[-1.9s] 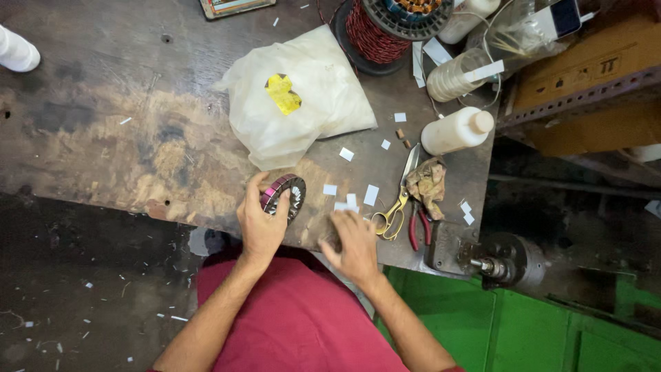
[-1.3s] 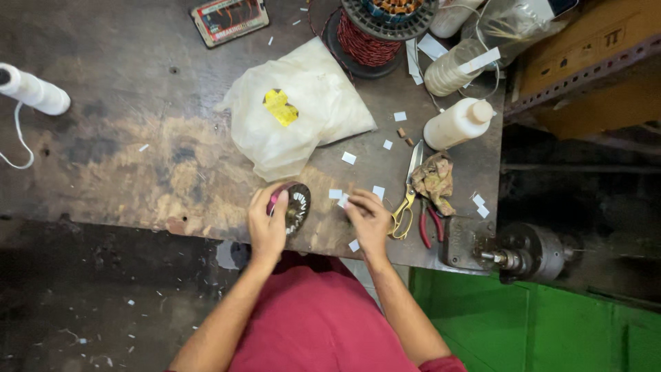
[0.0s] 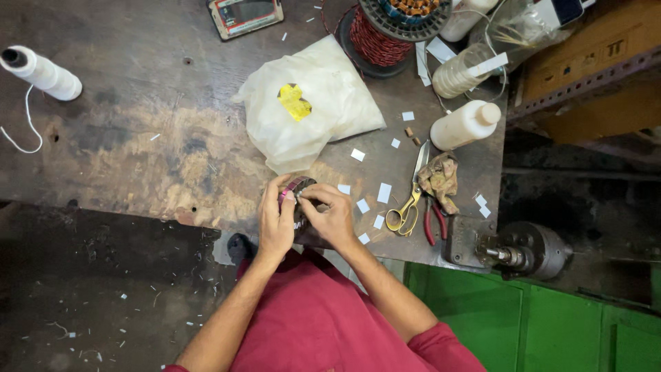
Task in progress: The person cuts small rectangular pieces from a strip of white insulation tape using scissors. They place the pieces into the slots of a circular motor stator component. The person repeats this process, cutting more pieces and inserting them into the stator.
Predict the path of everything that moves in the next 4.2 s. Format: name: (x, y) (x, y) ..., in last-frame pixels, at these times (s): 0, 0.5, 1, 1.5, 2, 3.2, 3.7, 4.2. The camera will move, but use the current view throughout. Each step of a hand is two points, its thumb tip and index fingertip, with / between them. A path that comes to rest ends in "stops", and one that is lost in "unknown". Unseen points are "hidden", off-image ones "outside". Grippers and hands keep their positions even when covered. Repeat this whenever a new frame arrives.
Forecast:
gold-handled scissors: (413, 194) (413, 194) (413, 194) (413, 194) (413, 194) (414, 200) (406, 245) (379, 252)
small white insulation piece: (364, 239) (368, 236) (371, 234) (322, 197) (307, 195) (348, 214) (384, 201) (384, 203)
left hand: (288, 193)/(287, 176) (301, 193)/(280, 172) (299, 196)/(282, 178) (291, 193)/(289, 177) (290, 200)/(301, 193) (341, 212)/(340, 204) (371, 203)/(372, 191) (376, 205)/(375, 195)
right hand: (301, 197)/(302, 190) (354, 251)/(356, 234) (371, 232)/(372, 223) (321, 206)/(321, 195) (308, 199)/(309, 199) (400, 221)/(415, 206) (426, 274)/(404, 278) (410, 293)/(382, 291)

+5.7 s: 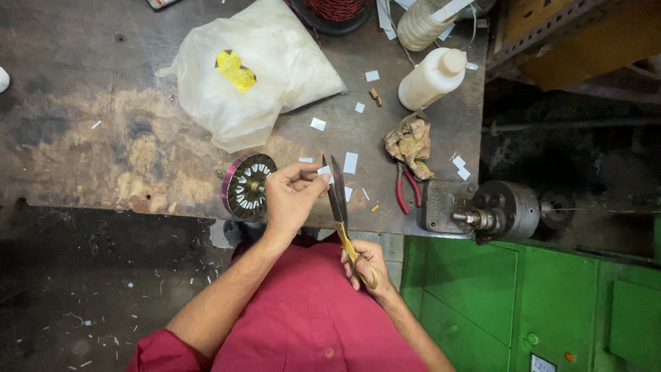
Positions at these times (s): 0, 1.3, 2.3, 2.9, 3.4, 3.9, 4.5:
gold-handled scissors: (342, 225) (369, 172) (369, 172) (369, 172) (389, 192) (346, 223) (346, 223)
small white insulation piece: (324, 174) (272, 174) (246, 162) (277, 166) (301, 168) (326, 165) (324, 170)
left hand: (325, 177)/(323, 168) (231, 190)/(219, 176) (226, 168)/(222, 152) (281, 174)/(279, 155) (300, 170)/(301, 158) (316, 171)/(317, 159) (319, 171)/(318, 160)
right hand: (363, 261)/(345, 263) (278, 182)/(277, 172) (250, 165)/(251, 162) (328, 183)/(330, 176) (379, 210)/(387, 214) (342, 262)/(359, 249) (342, 252)/(356, 242)

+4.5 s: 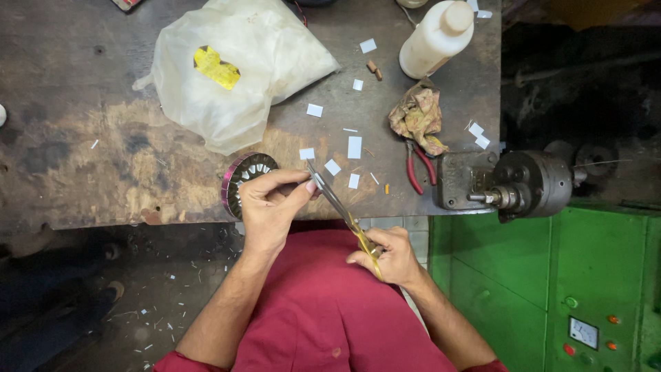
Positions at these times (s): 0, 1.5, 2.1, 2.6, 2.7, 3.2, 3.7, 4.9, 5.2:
round motor stator with magenta rim: (250, 185) (251, 189) (263, 183) (278, 198) (279, 197) (277, 192) (258, 185) (257, 191) (257, 191)
gold-handled scissors: (352, 222) (402, 145) (402, 145) (402, 145) (402, 145) (402, 145) (402, 145) (402, 145) (400, 161)
small white insulation piece: (316, 183) (247, 173) (251, 173) hidden hidden hidden hidden (282, 189) (293, 185)
left hand: (310, 185)/(308, 174) (219, 189)/(212, 170) (245, 178)/(215, 164) (259, 190)/(239, 178) (259, 189)/(238, 178) (255, 187)/(233, 173) (247, 185)/(215, 160) (269, 194)/(266, 185) (297, 191)/(296, 179)
right hand: (347, 260)/(362, 247) (254, 176)/(254, 173) (263, 159)/(257, 159) (275, 173)/(273, 171) (277, 174)/(274, 171) (280, 173)/(277, 169) (276, 167)/(270, 165) (289, 190)/(289, 192) (386, 211)/(399, 193)

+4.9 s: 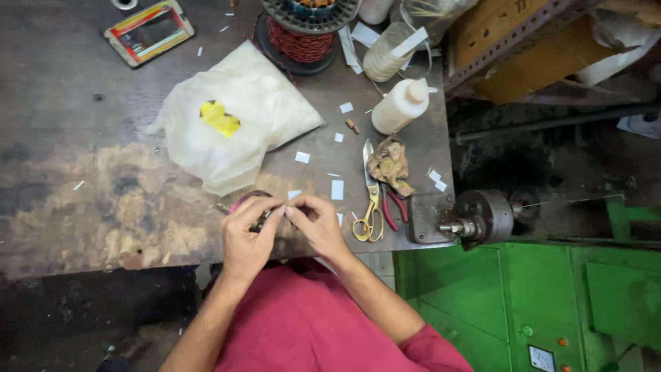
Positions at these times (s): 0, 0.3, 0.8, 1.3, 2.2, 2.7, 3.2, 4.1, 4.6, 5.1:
round motor stator with magenta rim: (251, 211) (251, 211) (251, 211) (251, 211) (251, 211) (251, 211) (251, 211) (259, 215) (271, 216) (272, 216)
gold-handled scissors: (371, 196) (372, 197) (361, 225) (333, 250) (336, 255) (363, 228) (374, 185) stops
small white insulation piece: (286, 207) (296, 203) (307, 202) (309, 221) (312, 223) (289, 217) (278, 252) (257, 210) hidden hidden
left hand: (278, 208)/(277, 199) (301, 207)/(298, 198) (305, 205)/(305, 194) (311, 219)/(312, 210) (313, 224)/(314, 213) (292, 221)/(292, 209) (276, 247)/(274, 239) (260, 218)/(233, 205) (263, 209)/(244, 201) (263, 209)/(238, 192)
right hand: (290, 210)/(289, 212) (368, 233)/(378, 217) (369, 254)/(370, 262) (343, 297)/(355, 265) (344, 286)/(358, 267) (357, 238)/(367, 230) (282, 265)/(281, 250) (272, 196)/(265, 188) (280, 201)/(276, 193) (280, 203)/(278, 196)

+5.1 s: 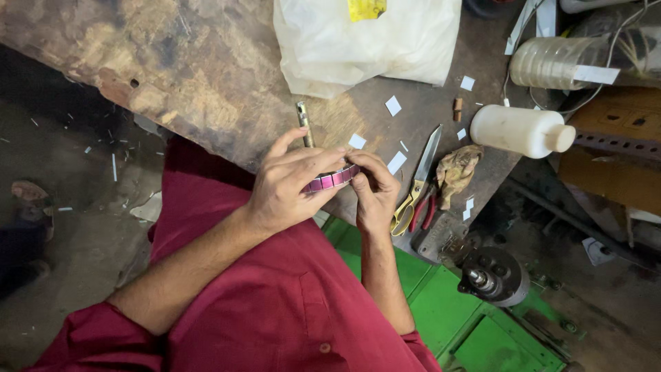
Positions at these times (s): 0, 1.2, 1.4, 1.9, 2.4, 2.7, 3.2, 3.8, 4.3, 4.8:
round motor stator with magenta rim: (330, 178) (324, 164) (323, 174) (317, 170) stops
white plastic bag with yellow label: (364, 34) (364, 34) (364, 34) (364, 34) (364, 34) (364, 34) (402, 29) (402, 40) (405, 34) (417, 5)
small white insulation piece: (393, 105) (393, 105) (396, 120) (384, 117) hidden hidden hidden hidden hidden hidden
small white insulation piece: (357, 142) (357, 142) (357, 142) (346, 161) hidden hidden hidden hidden hidden hidden
left hand: (340, 180)/(340, 147) (338, 172)/(329, 110) (321, 158)/(323, 119) (288, 218)/(293, 220) (338, 208)/(359, 217) (326, 217)/(337, 229) (245, 225)/(248, 248) (367, 102)/(372, 100) (359, 86)/(366, 69) (400, 73)/(435, 1)
right hand: (353, 176)/(352, 160) (380, 155)/(380, 139) (403, 150)/(416, 132) (378, 165)/(401, 144) (343, 249)/(353, 233) (326, 269)/(327, 260) (355, 162)/(358, 149) (395, 165)/(386, 145) (394, 173)/(388, 147) (417, 95)/(429, 74)

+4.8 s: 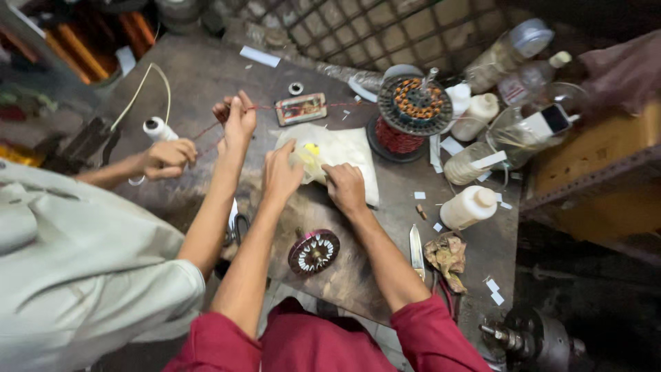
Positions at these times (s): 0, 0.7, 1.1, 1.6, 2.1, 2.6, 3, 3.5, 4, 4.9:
round motor stator with magenta rim: (314, 252) (314, 252) (314, 252) (314, 252) (314, 252) (314, 252) (298, 252) (307, 271) (310, 266) (292, 252)
white plastic bag with yellow label: (330, 161) (475, 213) outside hidden hidden hidden hidden hidden hidden hidden
left hand: (301, 166)/(298, 139) (553, 196)/(569, 185) (533, 254)/(562, 213) (415, 274)/(410, 245) (423, 318)/(410, 290) (287, 262)/(269, 246) (291, 240)/(277, 214) (287, 239)/(278, 221) (288, 233)/(276, 214) (285, 229)/(283, 215)
right hand: (328, 179)/(324, 166) (510, 211)/(538, 190) outside (586, 131)/(585, 130) unknown

